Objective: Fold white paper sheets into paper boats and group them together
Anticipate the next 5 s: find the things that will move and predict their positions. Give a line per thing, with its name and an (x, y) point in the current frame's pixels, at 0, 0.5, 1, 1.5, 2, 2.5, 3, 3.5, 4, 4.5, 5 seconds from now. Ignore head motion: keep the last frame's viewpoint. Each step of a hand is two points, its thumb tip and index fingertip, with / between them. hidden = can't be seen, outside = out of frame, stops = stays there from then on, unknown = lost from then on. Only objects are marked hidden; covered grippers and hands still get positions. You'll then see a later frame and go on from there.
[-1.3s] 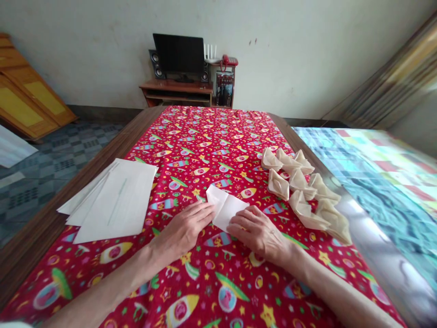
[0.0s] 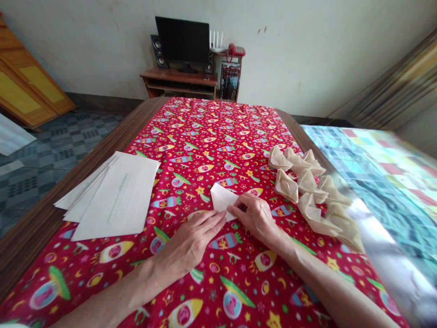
left hand: (207, 233)/(229, 221) (208, 235)/(229, 222) (211, 235)/(231, 222) (217, 213)/(230, 211) (224, 203)/(224, 199) (225, 202)/(224, 197) (219, 225)/(231, 211) (215, 233)/(226, 224) (223, 215)/(222, 216) (225, 213)/(231, 191) (225, 213)/(228, 191)
right hand: (231, 206)/(237, 212) (231, 206)/(237, 210) (236, 205)/(235, 205) (234, 227)/(225, 221) (234, 227)/(224, 222) (235, 229)/(225, 221) (231, 238)/(225, 218) (238, 235)/(231, 220) (246, 215)/(246, 210) (245, 209)/(249, 206) (241, 213)/(243, 205)

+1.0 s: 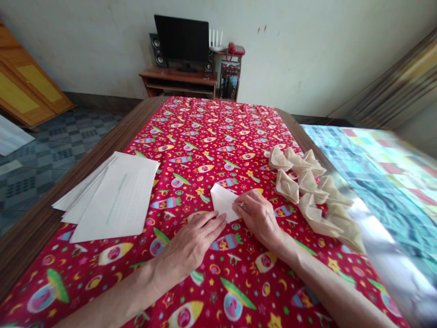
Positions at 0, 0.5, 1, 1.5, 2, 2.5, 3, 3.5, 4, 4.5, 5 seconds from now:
left hand: (211, 236)/(231, 223) (218, 214)/(231, 212) (225, 204)/(224, 200) (226, 202)/(224, 197) (220, 226)/(232, 212) (215, 234)/(227, 225) (224, 216)/(222, 217) (226, 214)/(232, 192) (226, 214)/(229, 192) (224, 199)/(222, 199) (205, 205)/(222, 204)
right hand: (236, 206)/(236, 205) (235, 228)/(225, 222) (234, 228)/(225, 223) (236, 230)/(226, 222) (231, 239)/(225, 219) (239, 236)/(231, 221) (247, 216)/(246, 211) (246, 210)/(250, 207) (242, 213)/(244, 206) (245, 210)/(244, 215) (243, 223)/(240, 220)

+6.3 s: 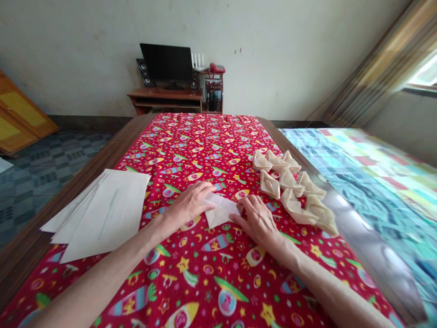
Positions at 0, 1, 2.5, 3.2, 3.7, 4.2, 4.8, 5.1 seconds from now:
small folded white paper: (221, 209) (213, 201) (214, 204) (214, 202) (212, 204) (212, 202) (211, 200) (209, 196)
left hand: (213, 204)/(218, 191) (199, 199)/(208, 198) (207, 215)/(222, 208) (210, 227)/(221, 210) (191, 223)/(198, 207) (207, 208)/(213, 197) (206, 202)/(211, 199) (205, 200)/(207, 184)
right hand: (233, 215)/(237, 207) (229, 206)/(227, 208) (232, 205)/(239, 212) (234, 227)/(221, 214) (233, 223)/(224, 216) (219, 211)/(219, 211) (219, 209)/(214, 202) (216, 202)/(218, 206)

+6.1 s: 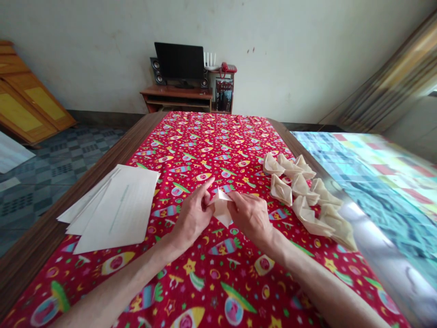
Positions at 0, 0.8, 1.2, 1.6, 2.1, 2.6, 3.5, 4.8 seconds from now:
small folded white paper: (222, 208) (214, 214) stops
left hand: (211, 202)/(213, 178) (205, 212)/(219, 202) (209, 215)/(215, 207) (207, 216)/(215, 207) (204, 222)/(210, 221) (203, 213)/(200, 217) (199, 216)/(200, 221) (205, 222)/(216, 212)
right hand: (232, 200)/(230, 202) (225, 214)/(222, 211) (220, 222)/(216, 222) (220, 221)/(218, 224) (224, 221)/(222, 223) (225, 213)/(226, 218) (218, 223)/(217, 225) (218, 211)/(224, 214)

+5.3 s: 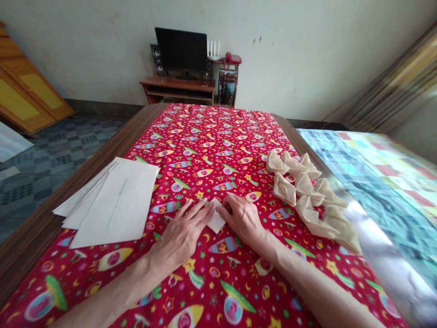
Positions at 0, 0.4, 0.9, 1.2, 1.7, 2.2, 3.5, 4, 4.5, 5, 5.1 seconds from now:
small folded white paper: (216, 216) (213, 216) (215, 216) (214, 215) (216, 212) (225, 207) (220, 215) (220, 213) (217, 212) (213, 211) (213, 211)
left hand: (194, 226)/(219, 211) (192, 227)/(219, 210) (186, 228)/(210, 214) (188, 217)/(201, 206) (211, 204)/(206, 212) (215, 206)/(212, 184) (214, 216)/(219, 210) (216, 230)/(219, 220) (209, 226)/(217, 224) (205, 216)/(203, 220) (205, 215)/(201, 219)
right hand: (219, 207)/(224, 209) (223, 228)/(210, 218) (236, 233)/(223, 222) (233, 227)/(224, 223) (214, 224)/(214, 207) (230, 197)/(224, 190) (240, 222)/(227, 223) (230, 235)/(221, 230) (228, 227)/(220, 222) (220, 214)/(224, 221) (220, 212)/(224, 218)

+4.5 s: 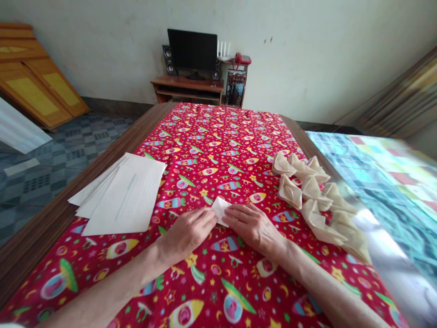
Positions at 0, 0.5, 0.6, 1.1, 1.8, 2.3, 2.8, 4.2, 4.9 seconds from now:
left hand: (212, 223)/(220, 223) (209, 214)/(206, 218) (209, 212)/(204, 217) (208, 210)/(202, 214) (214, 233)/(223, 213) (213, 232)/(222, 213) (197, 227)/(205, 213) (215, 210)/(223, 188) (214, 216)/(223, 211)
right hand: (231, 226)/(223, 220) (223, 213)/(227, 220) (223, 210)/(227, 217) (221, 206)/(226, 211) (222, 205)/(227, 210) (226, 237)/(215, 221) (238, 228)/(224, 219) (223, 209)/(222, 203) (231, 217)/(225, 211)

